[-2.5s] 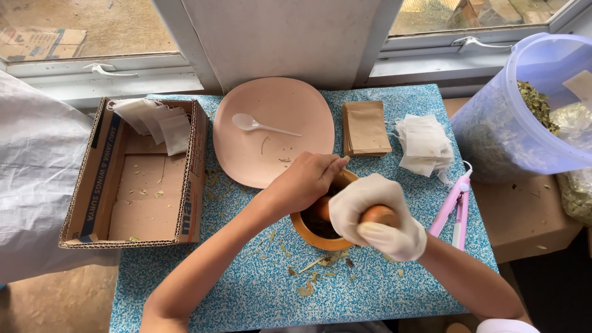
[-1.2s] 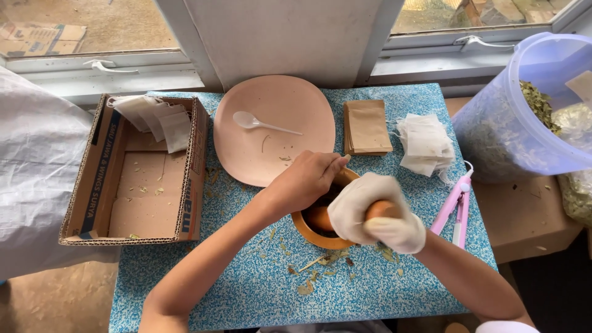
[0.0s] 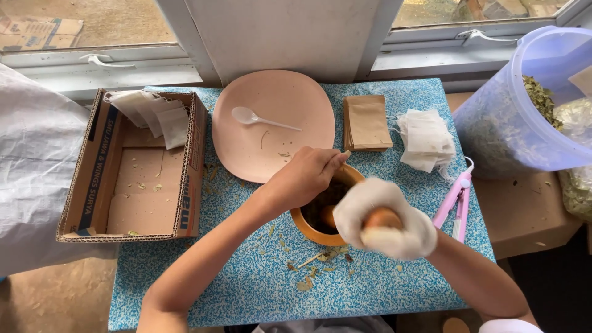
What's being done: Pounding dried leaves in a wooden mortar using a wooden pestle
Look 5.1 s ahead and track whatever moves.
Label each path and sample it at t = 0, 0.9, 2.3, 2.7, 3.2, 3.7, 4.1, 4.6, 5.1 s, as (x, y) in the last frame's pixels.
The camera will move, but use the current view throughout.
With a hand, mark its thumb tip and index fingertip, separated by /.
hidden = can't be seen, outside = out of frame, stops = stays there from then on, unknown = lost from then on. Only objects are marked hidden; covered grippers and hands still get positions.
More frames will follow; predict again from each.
wooden pestle: (363, 219) (360, 201) (359, 201) (369, 214) (362, 201) (359, 200) (356, 215) (362, 207) (355, 203)
left hand: (345, 152)/(335, 177) (343, 151)/(337, 177) (345, 151)/(337, 178) (347, 155)/(330, 179) (348, 152)/(339, 177) (348, 155)/(341, 181) (351, 158)/(335, 183) (349, 156)/(340, 179) (340, 137)/(335, 159)
right hand: (359, 239)/(366, 253) (353, 214)/(362, 231) (345, 209)/(359, 226) (358, 238)/(363, 241) (362, 212)/(363, 229) (347, 195)/(357, 219) (351, 231)/(341, 194) (364, 200)/(358, 226) (356, 203)/(364, 228)

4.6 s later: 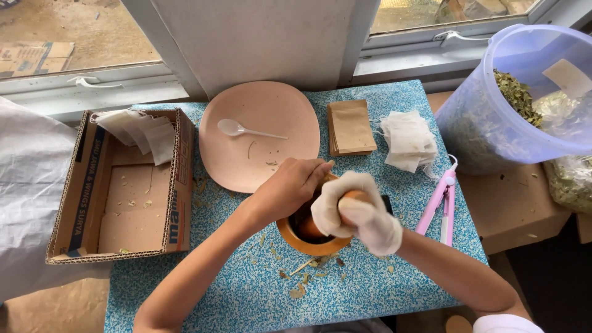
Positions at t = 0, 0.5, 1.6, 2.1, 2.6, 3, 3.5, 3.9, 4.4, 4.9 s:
wooden pestle: (335, 215) (329, 211) (332, 202) (330, 201) (338, 193) (340, 195) (349, 206) (352, 186) (341, 202) (332, 199)
wooden mortar: (315, 215) (310, 210) (319, 197) stops
left hand: (329, 163)/(323, 186) (319, 145)/(316, 166) (327, 151)/(337, 165) (328, 152)/(332, 169) (329, 152)/(334, 167) (330, 153)/(335, 165) (328, 152)/(333, 168) (328, 151)/(334, 165) (326, 154)/(333, 166) (323, 155)/(330, 168)
right hand: (333, 208)/(334, 233) (328, 211)/(340, 234) (329, 206)/(344, 227) (313, 216)/(328, 225) (328, 192)/(338, 216) (322, 207)/(332, 222) (334, 214)/(353, 242) (367, 180)/(355, 204) (360, 211)/(348, 232) (338, 207)/(332, 224)

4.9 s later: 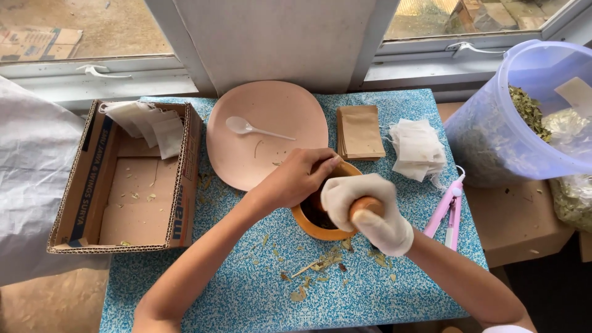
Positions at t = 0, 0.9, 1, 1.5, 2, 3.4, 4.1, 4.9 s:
wooden pestle: (348, 204) (354, 198) (357, 204) (356, 216) (343, 216) (353, 205) (354, 195) (357, 196)
right hand: (356, 213)/(345, 230) (344, 189)/(356, 219) (346, 205)/(358, 234) (366, 224)/(366, 243) (344, 231)/(352, 245) (336, 219)/(351, 234) (354, 189)/(361, 216) (349, 199)/(359, 222)

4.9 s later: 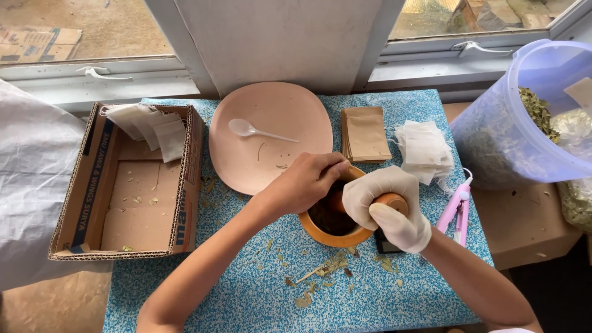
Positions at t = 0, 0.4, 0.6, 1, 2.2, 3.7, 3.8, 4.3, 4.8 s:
wooden pestle: (368, 204) (361, 211) (364, 223) (366, 231) (367, 215) (365, 206) (366, 211) (378, 224) (369, 209)
right hand: (361, 208)/(369, 230) (350, 223)/(357, 238) (363, 246)/(367, 251) (359, 257)/(371, 267) (363, 228)/(365, 244) (347, 207)/(361, 232) (363, 194)/(372, 222) (367, 241)/(383, 263) (350, 208)/(368, 236)

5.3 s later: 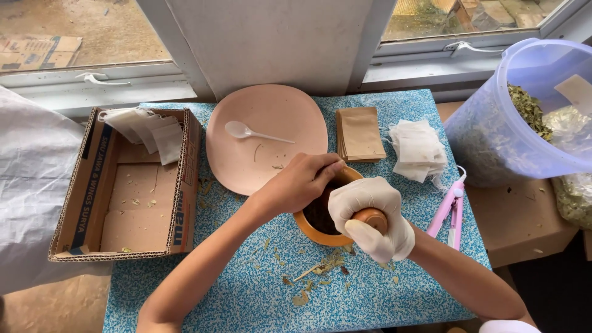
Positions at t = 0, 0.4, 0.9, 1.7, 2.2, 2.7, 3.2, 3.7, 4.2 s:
wooden pestle: (355, 212) (357, 206) (355, 229) (356, 216) (357, 202) (357, 210) (363, 204) (359, 200) (354, 204)
right hand: (335, 222)/(351, 238) (341, 213)/(359, 233) (345, 257)/(359, 257) (348, 227)/(366, 247) (345, 211)/(359, 228) (340, 223)/(357, 240) (354, 201)/(373, 229) (340, 205)/(358, 226) (341, 193)/(351, 218)

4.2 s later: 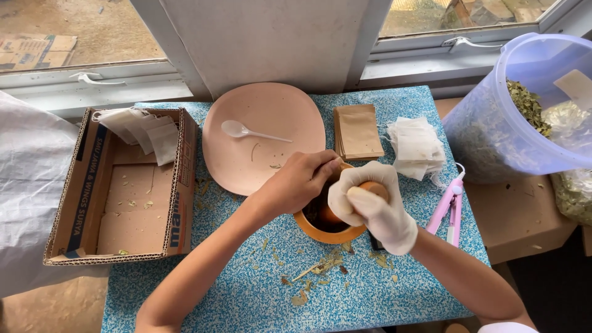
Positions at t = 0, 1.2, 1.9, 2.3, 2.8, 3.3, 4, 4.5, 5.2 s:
wooden pestle: (352, 203) (371, 213) (354, 193) (345, 196) (343, 195) (345, 200) (355, 211) (356, 204) (336, 204)
right hand: (339, 193)/(349, 218) (358, 207)/(367, 238) (372, 153)/(365, 180) (325, 197)/(339, 217) (318, 191)/(338, 216) (324, 206)/(334, 219) (330, 217)/(343, 236) (341, 199)/(357, 229) (318, 214)/(332, 229)

